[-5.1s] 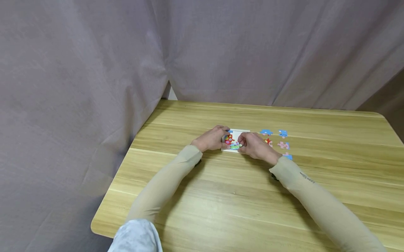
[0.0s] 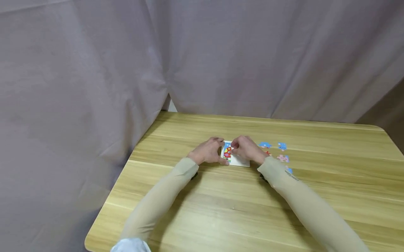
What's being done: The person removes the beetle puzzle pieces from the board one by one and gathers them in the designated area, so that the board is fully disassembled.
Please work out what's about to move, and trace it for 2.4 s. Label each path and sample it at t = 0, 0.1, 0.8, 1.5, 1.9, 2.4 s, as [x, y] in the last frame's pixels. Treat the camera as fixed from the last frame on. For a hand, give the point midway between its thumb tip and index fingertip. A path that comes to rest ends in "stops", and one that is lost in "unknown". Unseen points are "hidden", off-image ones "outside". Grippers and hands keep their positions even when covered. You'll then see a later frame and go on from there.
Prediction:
blue and red corner puzzle piece: [228, 146] [227, 146] [227, 146] [226, 145] [227, 144] [239, 143]
right hand: [238, 149] [238, 149] [237, 148] [236, 146] [237, 145] [247, 142]

